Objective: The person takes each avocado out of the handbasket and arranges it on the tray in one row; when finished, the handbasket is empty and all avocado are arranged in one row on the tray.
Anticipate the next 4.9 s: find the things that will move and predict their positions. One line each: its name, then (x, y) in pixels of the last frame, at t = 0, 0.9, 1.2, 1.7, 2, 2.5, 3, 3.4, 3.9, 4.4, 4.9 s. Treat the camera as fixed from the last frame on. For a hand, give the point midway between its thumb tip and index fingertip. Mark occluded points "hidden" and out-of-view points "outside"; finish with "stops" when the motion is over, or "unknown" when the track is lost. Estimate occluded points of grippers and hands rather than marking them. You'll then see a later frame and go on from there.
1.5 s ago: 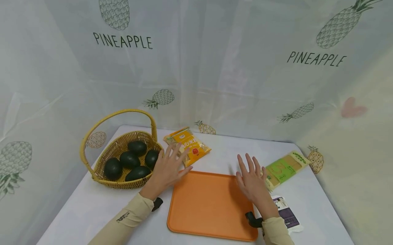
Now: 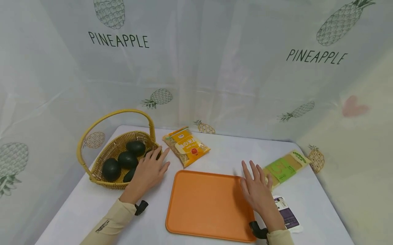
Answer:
left hand: (168, 157) (157, 159) (154, 163) (154, 161) (154, 158) (155, 159) (153, 161) (153, 161) (154, 161) (152, 160) (151, 159)
right hand: (244, 173) (248, 180) (248, 184) (250, 194) (252, 199) stops

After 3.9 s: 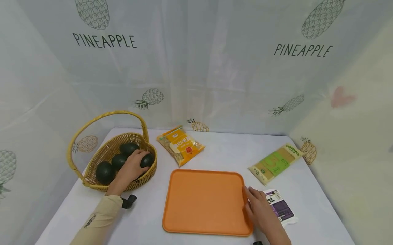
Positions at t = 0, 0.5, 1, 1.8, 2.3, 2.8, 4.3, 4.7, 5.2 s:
dark green avocado: (146, 161) (145, 160) (143, 159) (144, 157) (147, 156) (153, 159) (169, 174) (172, 180) (174, 187)
left hand: (148, 162) (146, 161) (144, 159) (145, 156) (148, 157) (155, 160) (171, 178) (174, 184) (178, 189)

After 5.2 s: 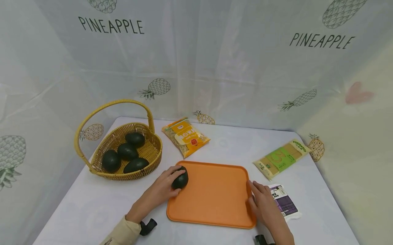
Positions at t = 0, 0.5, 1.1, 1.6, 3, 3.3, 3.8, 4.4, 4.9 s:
dark green avocado: (136, 165) (136, 165) (136, 165) (136, 165) (136, 165) (136, 165) (138, 165) (141, 161) (142, 159)
left hand: (183, 182) (184, 182) (184, 182) (180, 177) (147, 161) (141, 162) (139, 165) (142, 163) (144, 161)

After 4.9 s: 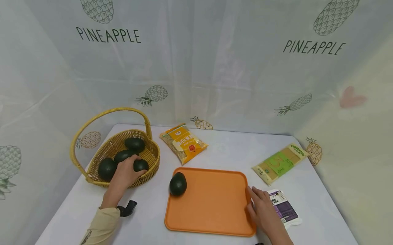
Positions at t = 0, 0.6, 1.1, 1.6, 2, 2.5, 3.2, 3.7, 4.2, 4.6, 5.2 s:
dark green avocado: (139, 166) (137, 165) (138, 162) (140, 161) (142, 160) (146, 161) (155, 161) (161, 162) (162, 163) (164, 165) (169, 168)
left hand: (141, 168) (137, 166) (138, 161) (140, 161) (143, 162) (147, 163) (157, 166) (165, 171) (167, 172) (169, 174) (174, 179)

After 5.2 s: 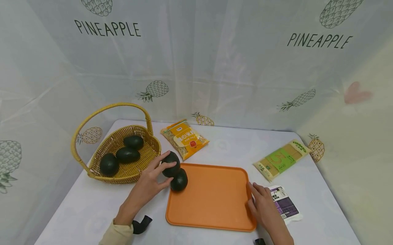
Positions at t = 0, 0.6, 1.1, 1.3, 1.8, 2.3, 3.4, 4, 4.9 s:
dark green avocado: (170, 164) (176, 166) (179, 168) (179, 169) (184, 173) (191, 176) (199, 180) stops
left hand: (175, 175) (181, 177) (183, 180) (185, 179) (191, 182) (197, 186) (205, 190) stops

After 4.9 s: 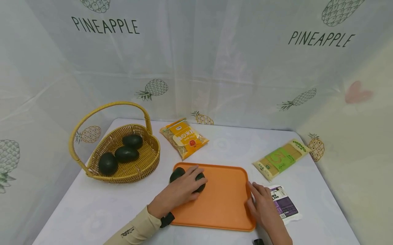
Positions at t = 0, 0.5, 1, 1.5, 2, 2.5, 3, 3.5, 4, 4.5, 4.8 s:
dark green avocado: (108, 163) (108, 163) (108, 163) (108, 163) (108, 163) (108, 163) (108, 163) (113, 163) (114, 163) (118, 158) (121, 158)
left hand: (205, 191) (200, 181) (188, 173) (171, 164) (152, 157) (140, 159) (114, 164) (113, 164) (115, 164) (120, 159) (123, 159)

